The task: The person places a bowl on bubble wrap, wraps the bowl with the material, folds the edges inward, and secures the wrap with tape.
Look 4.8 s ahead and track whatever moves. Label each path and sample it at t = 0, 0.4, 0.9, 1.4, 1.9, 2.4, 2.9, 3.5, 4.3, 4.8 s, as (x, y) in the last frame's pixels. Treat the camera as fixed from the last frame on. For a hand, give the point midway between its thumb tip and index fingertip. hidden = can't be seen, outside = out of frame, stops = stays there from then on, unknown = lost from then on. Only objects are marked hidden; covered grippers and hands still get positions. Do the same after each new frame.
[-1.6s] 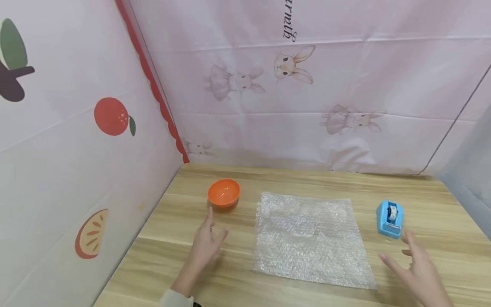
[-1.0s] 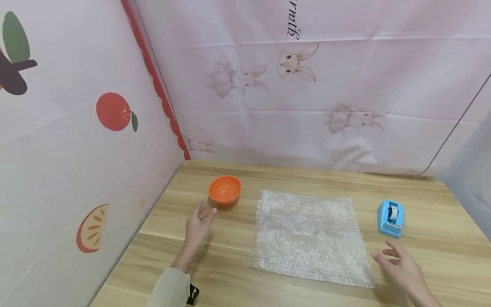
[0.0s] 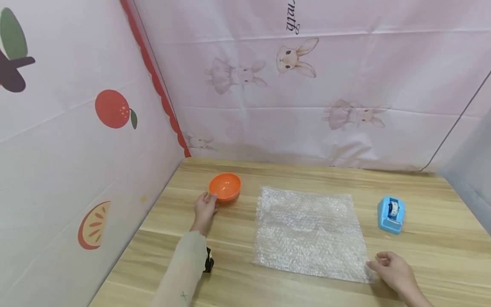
orange plastic bowl: (225, 187) (224, 187) (226, 187) (225, 187) (226, 186) (236, 186) (244, 188) (258, 192) (282, 203) (293, 208)
left hand: (207, 193) (210, 195) (212, 194) (213, 195) (212, 195) (223, 195) (230, 197) (244, 200) (264, 208) (275, 212)

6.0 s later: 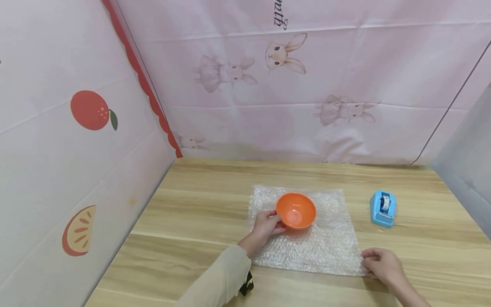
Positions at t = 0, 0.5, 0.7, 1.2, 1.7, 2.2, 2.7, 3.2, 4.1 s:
clear bubble wrap sheet: (302, 229) (302, 230) (302, 230) (302, 230) (301, 230) (300, 229) (298, 229) (294, 227) (293, 224)
right hand: (359, 259) (359, 258) (359, 257) (357, 252) (352, 247) (338, 231) (324, 215) (310, 201) (295, 203)

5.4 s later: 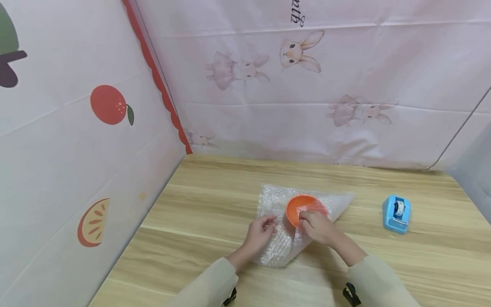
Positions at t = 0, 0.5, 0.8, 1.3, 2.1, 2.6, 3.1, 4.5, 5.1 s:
clear bubble wrap sheet: (299, 224) (299, 224) (299, 224) (299, 224) (301, 222) (302, 219) (304, 217) (308, 212) (308, 211)
left hand: (273, 222) (274, 256) (269, 259) (263, 259) (267, 238) (270, 225) (280, 209) (301, 200) (299, 209)

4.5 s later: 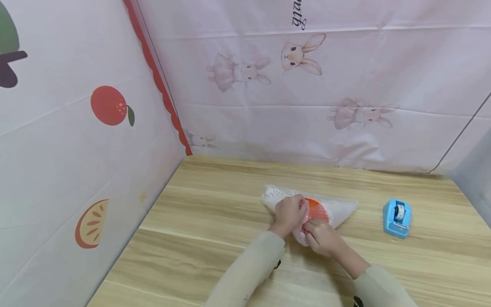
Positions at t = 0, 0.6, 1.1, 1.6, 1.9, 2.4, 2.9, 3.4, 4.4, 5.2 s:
left hand: (301, 203) (299, 211) (299, 211) (298, 216) (301, 227) (300, 239) (300, 235) stops
right hand: (302, 230) (305, 230) (303, 226) (302, 228) (305, 231) (310, 231) (351, 205) (354, 205) (348, 198) (342, 188)

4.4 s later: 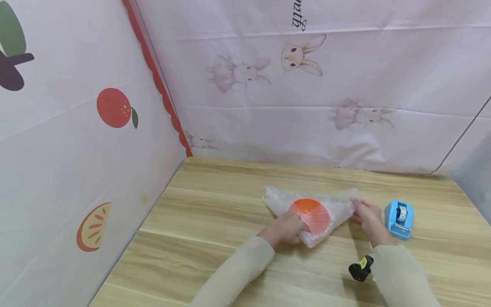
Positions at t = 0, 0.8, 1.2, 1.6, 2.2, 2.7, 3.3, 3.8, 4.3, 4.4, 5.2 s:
left hand: (299, 236) (299, 236) (299, 236) (300, 235) (300, 235) (302, 233) (301, 232) (296, 232) (267, 196) (261, 197) (276, 201)
right hand: (349, 199) (343, 189) (333, 187) (319, 191) (303, 215) (305, 222) (305, 224) stops

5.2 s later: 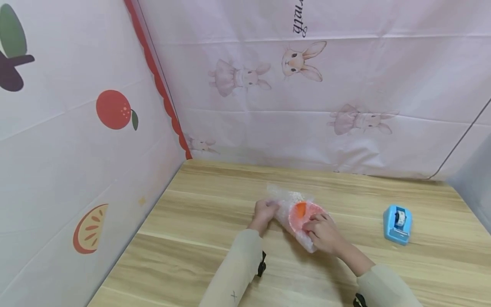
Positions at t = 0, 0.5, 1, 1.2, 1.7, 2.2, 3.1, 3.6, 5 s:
clear bubble wrap sheet: (302, 218) (306, 220) (309, 222) stops
left hand: (275, 204) (285, 203) (302, 214) (301, 221) (299, 223) (305, 231) stops
right hand: (302, 230) (302, 229) (304, 232) (305, 232) (308, 230) (307, 228) (311, 224) (360, 218) (396, 236)

